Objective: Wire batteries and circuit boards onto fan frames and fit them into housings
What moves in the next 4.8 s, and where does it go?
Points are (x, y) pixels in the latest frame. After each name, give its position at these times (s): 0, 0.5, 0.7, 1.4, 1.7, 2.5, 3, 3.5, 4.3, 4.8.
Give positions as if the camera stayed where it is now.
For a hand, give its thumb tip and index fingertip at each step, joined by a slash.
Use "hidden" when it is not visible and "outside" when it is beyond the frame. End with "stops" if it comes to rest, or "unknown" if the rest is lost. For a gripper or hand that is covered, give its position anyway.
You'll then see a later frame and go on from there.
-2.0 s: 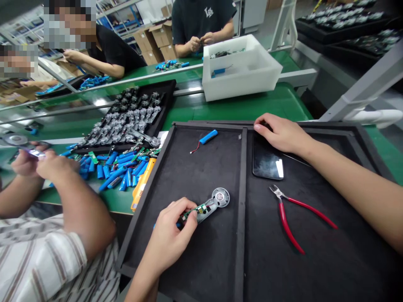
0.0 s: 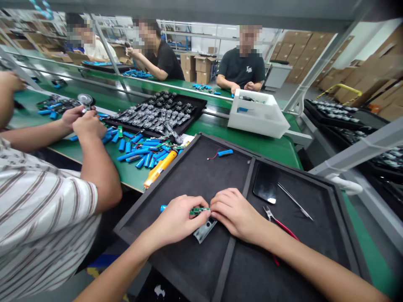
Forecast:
black fan housing with grey inner frame: (205, 228) (206, 219) (205, 219) (207, 223) (207, 222) (224, 215) (264, 172) (217, 198) (239, 165) (262, 178)
green circuit board with blue battery: (196, 211) (200, 218) (201, 218) (171, 144) (181, 141) hidden hidden hidden hidden hidden
metal tweezers: (295, 201) (295, 201) (295, 201) (295, 201) (295, 201) (295, 203) (294, 205) (316, 190) (273, 165) (295, 164)
left hand: (207, 213)/(207, 216) (207, 215)/(205, 218) (206, 213)/(204, 219) (177, 136)/(173, 139) (192, 139)/(188, 140) (222, 227)/(231, 206) (277, 175)/(273, 174) (220, 183)/(224, 181) (240, 172)/(242, 156) (255, 177)/(262, 167)
right hand: (213, 215)/(212, 215) (212, 215)/(217, 222) (211, 215)/(217, 222) (214, 211)/(215, 215) (214, 211)/(215, 215) (255, 175)/(256, 183) (293, 202)/(285, 190) (308, 192)/(302, 178) (267, 165)/(258, 163) (289, 163)/(283, 159)

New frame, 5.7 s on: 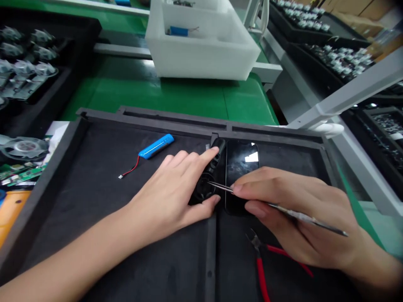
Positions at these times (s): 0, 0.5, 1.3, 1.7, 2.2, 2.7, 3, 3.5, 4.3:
metal tweezers: (277, 208) (280, 207) (271, 203) (269, 191) (271, 188) (271, 206) stops
left hand: (217, 198)/(222, 154) (223, 209)/(225, 155) (216, 201)/(198, 181) (216, 201)/(199, 181) (217, 203)/(199, 181) (216, 201)/(200, 180) stops
right hand: (251, 205)/(234, 202) (254, 209)/(244, 206) (246, 205)/(238, 203) (248, 198)/(234, 193) (259, 196)/(244, 189) (251, 206)/(237, 202) (252, 210)/(238, 203) (252, 206)/(237, 198) (250, 206)/(237, 200)

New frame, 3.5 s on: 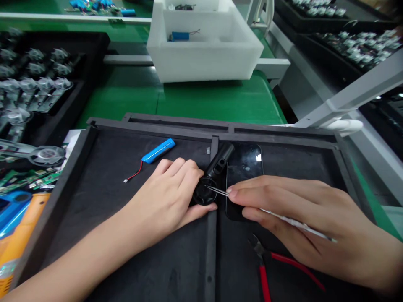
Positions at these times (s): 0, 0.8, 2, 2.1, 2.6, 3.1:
metal tweezers: (271, 214) (272, 214) (271, 215) (271, 215) (270, 215) (256, 214)
right hand: (250, 213)/(233, 205) (248, 213)/(234, 206) (251, 216)/(236, 209) (251, 216)/(236, 210) (249, 214)/(233, 210) (244, 216)/(226, 212)

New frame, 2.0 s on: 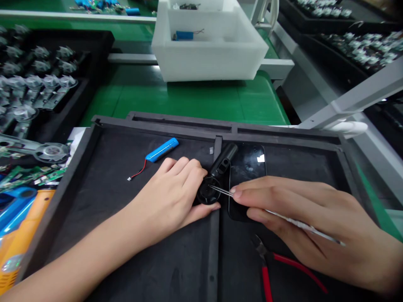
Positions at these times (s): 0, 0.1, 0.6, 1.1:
metal tweezers: (276, 216) (277, 216) (275, 216) (261, 215)
right hand: (256, 217)/(241, 209) (255, 217)/(241, 210) (254, 215)/(238, 210) (249, 216)/(231, 211)

